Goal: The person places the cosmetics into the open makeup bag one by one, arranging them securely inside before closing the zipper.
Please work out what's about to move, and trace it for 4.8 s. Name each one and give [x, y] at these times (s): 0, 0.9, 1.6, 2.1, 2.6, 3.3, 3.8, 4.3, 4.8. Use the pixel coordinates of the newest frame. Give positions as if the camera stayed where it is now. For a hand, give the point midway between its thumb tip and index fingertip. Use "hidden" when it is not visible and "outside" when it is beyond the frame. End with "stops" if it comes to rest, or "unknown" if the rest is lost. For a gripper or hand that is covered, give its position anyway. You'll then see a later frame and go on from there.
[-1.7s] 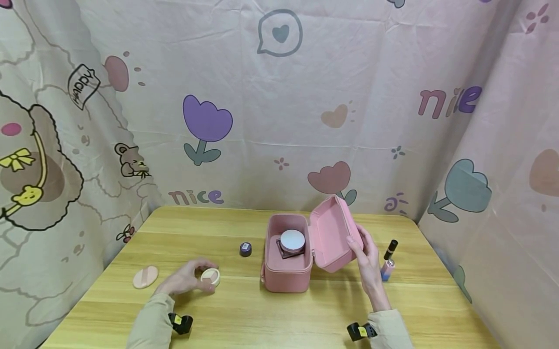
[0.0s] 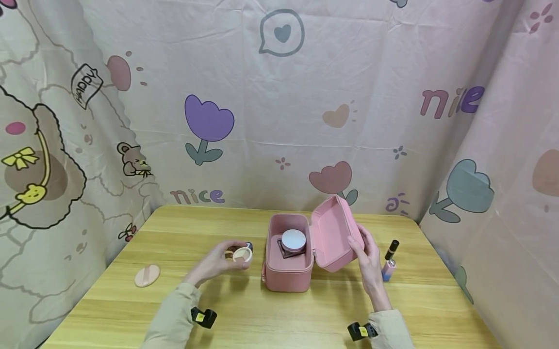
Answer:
small round beige powder puff: [242, 255] [273, 245] [290, 244] [296, 246] [300, 254] [298, 264] stops
left hand: [241, 258] [273, 249] [289, 250] [294, 251] [295, 258] [299, 258] [299, 255] [288, 238] [259, 227]

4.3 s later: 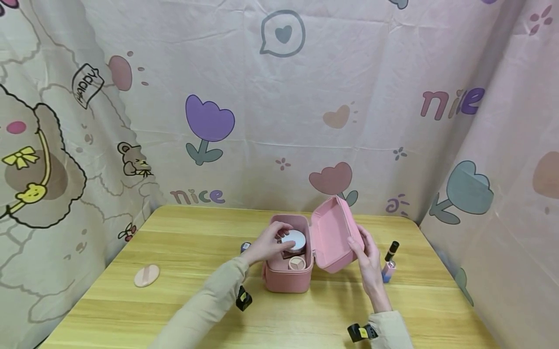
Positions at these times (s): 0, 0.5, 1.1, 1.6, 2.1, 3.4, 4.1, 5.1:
small dark purple jar: [245, 247] [245, 247] [245, 247] [247, 247] [246, 247] [248, 239] [258, 229] [293, 238]
left hand: [288, 239] [259, 227] [238, 239] [242, 246] [242, 249] [245, 241] [256, 230] [292, 242]

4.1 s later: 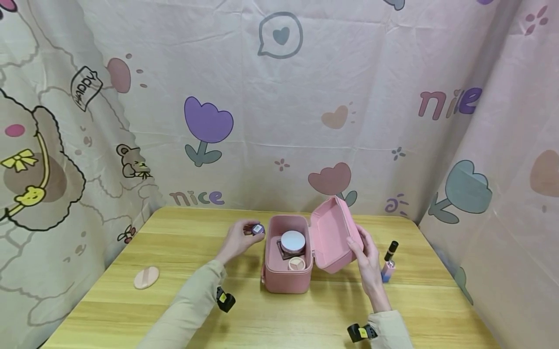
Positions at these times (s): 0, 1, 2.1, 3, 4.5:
small dark purple jar: [258, 230] [292, 239] [299, 260] stops
left hand: [256, 232] [291, 242] [298, 253] [286, 239] [190, 245]

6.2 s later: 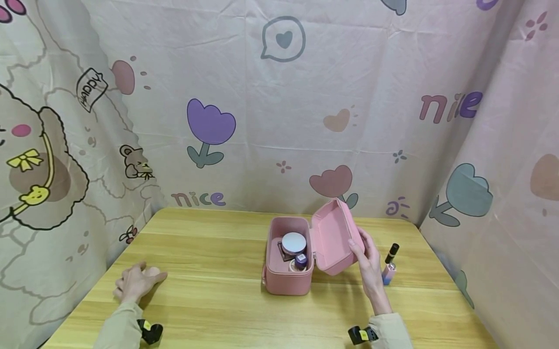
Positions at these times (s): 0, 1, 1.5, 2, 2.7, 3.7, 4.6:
large round peach powder puff: [150, 274] [154, 271] [172, 260] [200, 247] [241, 230] [280, 223] [296, 241]
left hand: [147, 270] [148, 268] [169, 259] [197, 247] [239, 231] [277, 224] [293, 224]

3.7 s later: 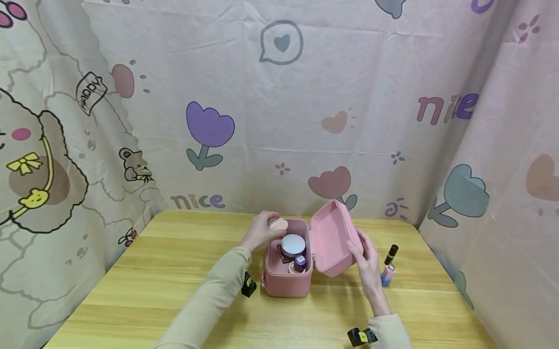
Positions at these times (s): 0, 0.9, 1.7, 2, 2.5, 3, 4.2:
large round peach powder puff: [279, 225] [295, 242] [287, 242] stops
left hand: [276, 226] [292, 226] [270, 221] [267, 223] [266, 224] [266, 225] [255, 233]
right hand: [348, 238] [348, 237] [348, 237] [348, 237] [348, 237] [348, 237] [350, 225]

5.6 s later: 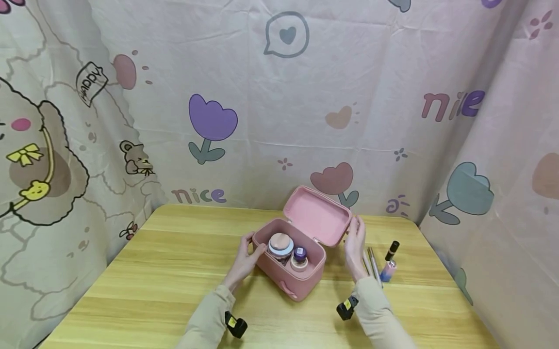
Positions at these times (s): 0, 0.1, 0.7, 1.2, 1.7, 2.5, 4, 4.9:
right hand: [354, 218] [352, 225] [319, 255] [317, 257] [317, 256] [319, 252] [324, 242] [327, 251]

